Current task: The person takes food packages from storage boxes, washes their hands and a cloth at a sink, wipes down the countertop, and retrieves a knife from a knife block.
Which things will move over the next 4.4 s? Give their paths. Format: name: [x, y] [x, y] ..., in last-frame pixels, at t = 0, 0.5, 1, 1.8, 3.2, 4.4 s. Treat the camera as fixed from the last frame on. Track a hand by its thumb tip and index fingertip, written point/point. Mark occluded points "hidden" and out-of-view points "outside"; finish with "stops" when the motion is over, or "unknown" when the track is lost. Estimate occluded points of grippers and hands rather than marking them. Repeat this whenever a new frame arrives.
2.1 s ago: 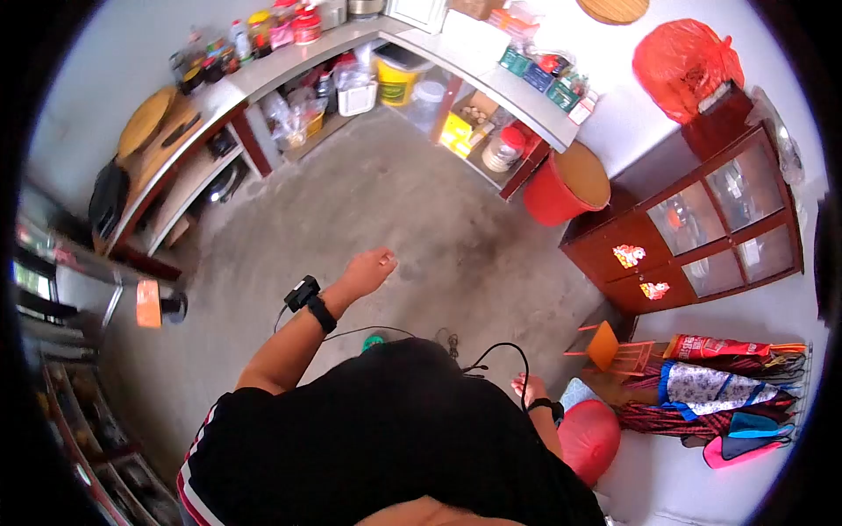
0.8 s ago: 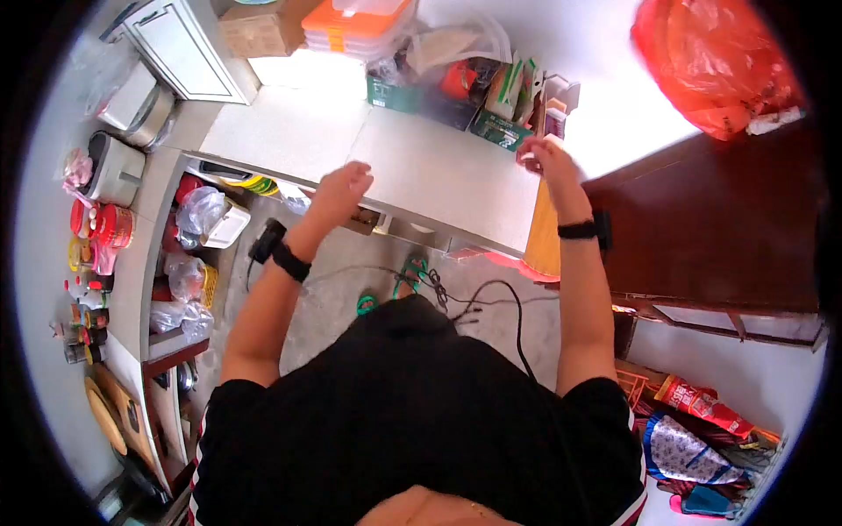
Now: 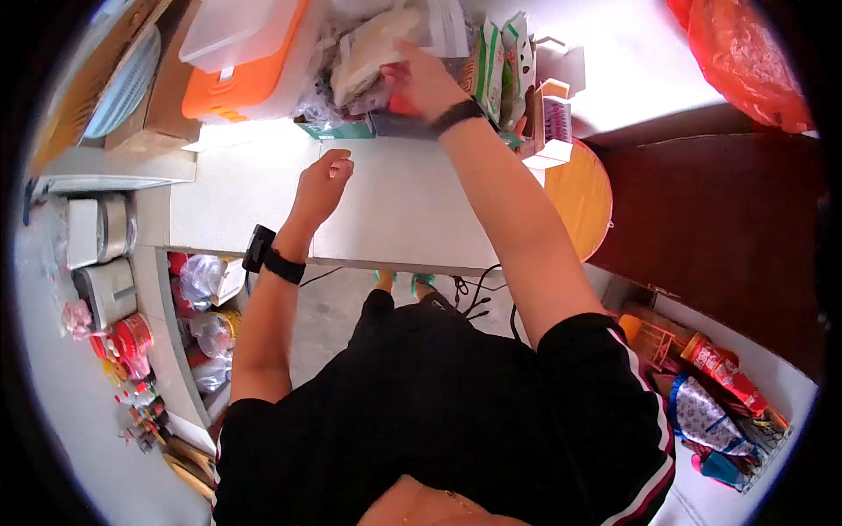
clear zip bag of pale round sheets: [388, 46] outside [517, 19] [566, 45] [562, 75] [569, 88]
red printed food packet: [399, 95] [399, 95] [377, 63] [397, 64] [399, 67] [389, 69]
left hand: [349, 165]/[347, 156] [398, 105]/[385, 89] [373, 82]/[366, 78] [394, 75]/[389, 68] [397, 76]/[387, 81] [362, 77]/[369, 71]
right hand: [396, 48]/[392, 53] outside outside [634, 38]/[617, 14] [632, 78]/[616, 58] [636, 96]/[623, 73]

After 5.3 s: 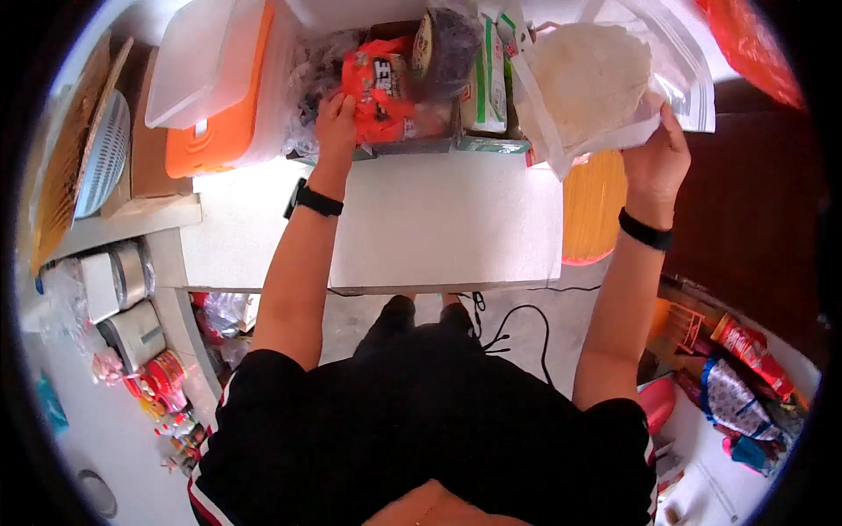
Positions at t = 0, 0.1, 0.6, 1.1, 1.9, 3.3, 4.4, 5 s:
clear zip bag of pale round sheets: [599, 82] [599, 79] [590, 83] [590, 87] [597, 94] [606, 110] [607, 111] [609, 118]
red printed food packet: [382, 89] [384, 86] [371, 60] [368, 67] [349, 63] [368, 68] [391, 188] [398, 208]
left hand: [349, 96]/[350, 90] [353, 86]/[351, 79] [334, 58]/[338, 56] [329, 63]/[331, 63] [311, 65]/[308, 62] [366, 84]/[339, 74] [365, 166]/[370, 156] [385, 192]/[386, 176]
right hand: [670, 107]/[653, 82] [669, 108]/[652, 83] [662, 113]/[641, 88] [665, 120]/[643, 93] [670, 129]/[650, 101] [676, 145]/[658, 119] [680, 148]/[663, 118] [681, 154]/[663, 124]

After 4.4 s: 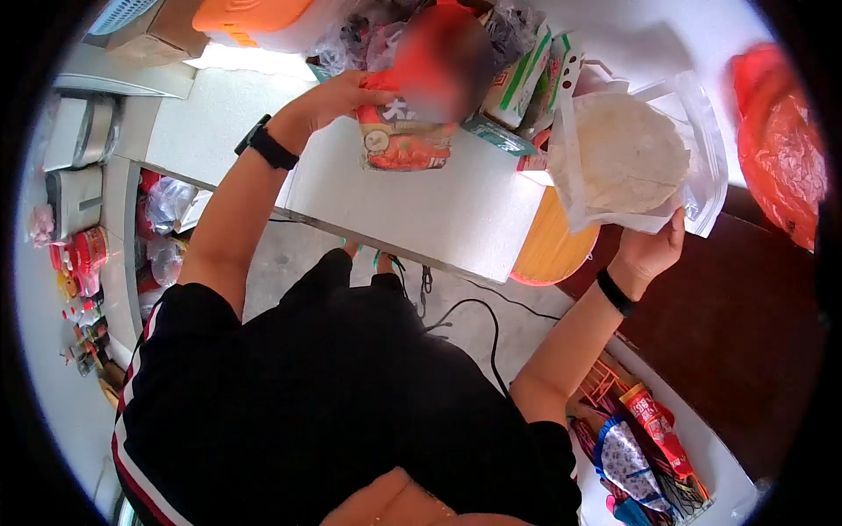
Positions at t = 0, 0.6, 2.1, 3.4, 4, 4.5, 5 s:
clear zip bag of pale round sheets: [631, 154] [631, 159] [470, 13] [484, 22] [486, 24] [488, 22] [502, 25]
red printed food packet: [405, 129] [397, 153] hidden hidden hidden hidden hidden
clear plastic bag of dark food: [353, 42] [353, 42] [377, 29] [358, 37] [359, 38] [366, 34] [394, 47]
left hand: [394, 96]/[399, 91] [393, 132]/[398, 119] [364, 53]/[351, 49] [394, 63]/[398, 55] [373, 82]/[373, 56] [359, 70]/[349, 44] [362, 56]/[371, 46]
right hand: [680, 212]/[675, 182] [680, 216]/[674, 186] [521, 38]/[515, 37] [555, 52]/[547, 48] [561, 48]/[552, 43] [563, 45]/[555, 41] [578, 50]/[565, 45]

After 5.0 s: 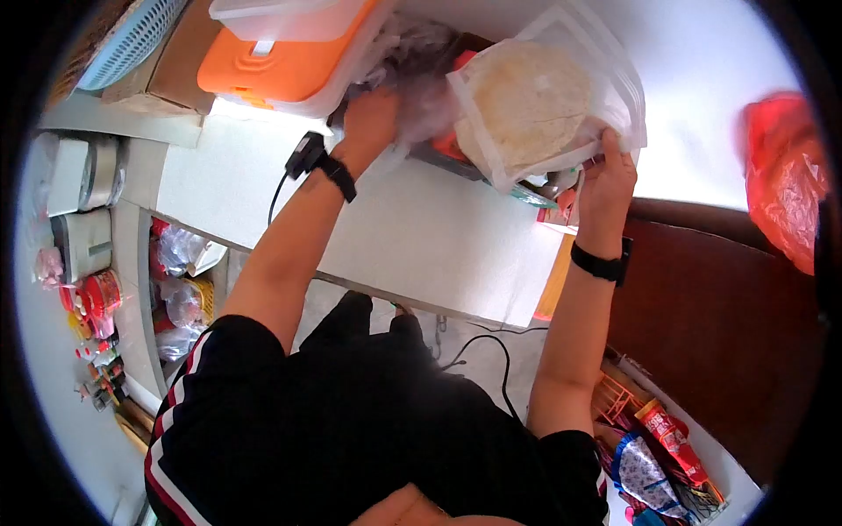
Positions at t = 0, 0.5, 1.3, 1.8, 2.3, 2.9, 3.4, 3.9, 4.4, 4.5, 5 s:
clear zip bag of pale round sheets: [539, 100] [548, 110] [506, 63] [506, 63] [506, 63] [506, 63] [506, 63] [506, 63] [506, 63] [506, 63] hidden
thin white plastic bag of dates: [408, 46] [413, 43] [384, 111] [387, 116] [377, 80] [417, 107] [386, 110] [398, 88] [412, 166] [412, 166] hidden
handful of red dates: hidden hidden hidden hidden hidden hidden hidden [575, 257] [570, 402] [548, 421] hidden
left hand: [386, 118]/[394, 106] [408, 77]/[404, 48] [366, 74]/[367, 76] [403, 48]/[398, 43] [455, 122]/[445, 111] [384, 99]/[381, 104] [335, 50]/[363, 40] [399, 127]/[392, 119] [529, 321]/[532, 307] [552, 404]/[558, 400] outside
right hand: [614, 130]/[599, 120] [621, 141]/[608, 129] [529, 136]/[527, 134] [446, 98]/[451, 78] [380, 99]/[386, 85] [378, 93]/[382, 82] [414, 112]/[412, 102] [606, 252]/[596, 228] [589, 399]/[584, 395] [567, 428]/[563, 420] outside

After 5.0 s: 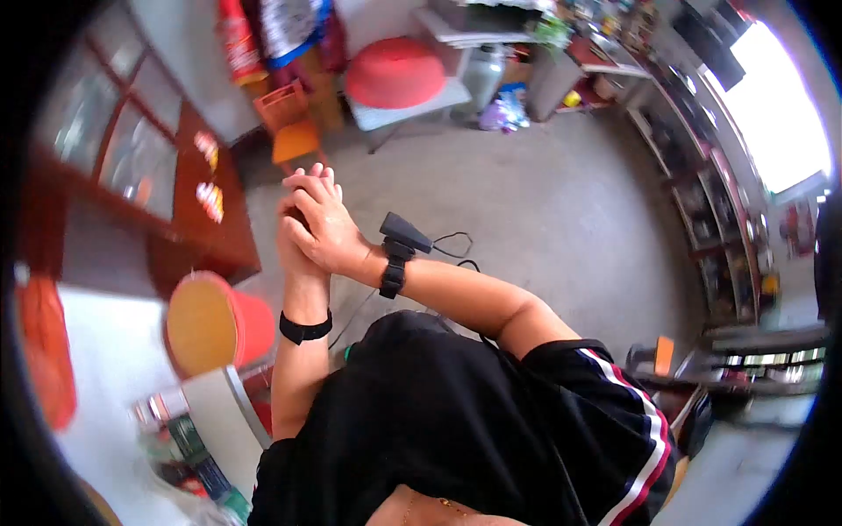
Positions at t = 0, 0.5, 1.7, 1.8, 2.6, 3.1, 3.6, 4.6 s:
left hand: [280, 212]/[298, 186] [550, 94]/[563, 97] [676, 102]/[679, 106] [675, 96]/[678, 100] [669, 65]/[670, 66] [647, 48]/[649, 48] [634, 38]/[636, 38] [627, 39]/[627, 39]
right hand: [290, 222]/[288, 209] [569, 85]/[567, 80] [677, 92]/[679, 91] [678, 86]/[680, 86] [673, 58]/[671, 57] [664, 48]/[662, 45] [635, 38]/[632, 36] [624, 41]/[620, 42]

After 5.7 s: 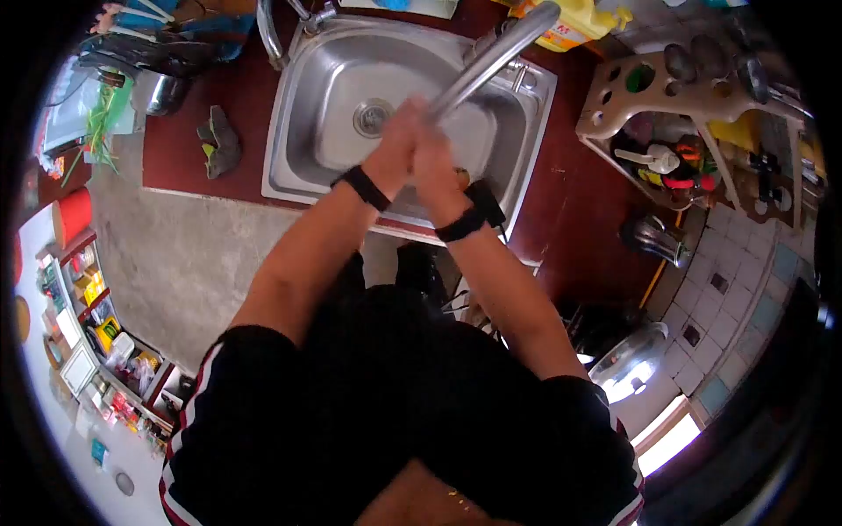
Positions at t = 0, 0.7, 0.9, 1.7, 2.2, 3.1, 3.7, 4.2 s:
grey and yellow cloth: [218, 142] [218, 142] [218, 142] [218, 142] [218, 142] [224, 174] [222, 147] hidden
left hand: [438, 127]/[444, 124] [435, 119]/[439, 108] [432, 123]/[446, 103] [412, 138]/[404, 149] [372, 170]/[373, 166] [247, 201]/[247, 193] [178, 224]/[184, 224] [153, 230]/[158, 229]
right hand: [426, 111]/[415, 108] [423, 106]/[414, 100] [418, 121]/[424, 110] [515, 81]/[514, 80] [452, 151]/[459, 143] [290, 208]/[289, 199] [213, 184]/[214, 155] [188, 117]/[192, 98]

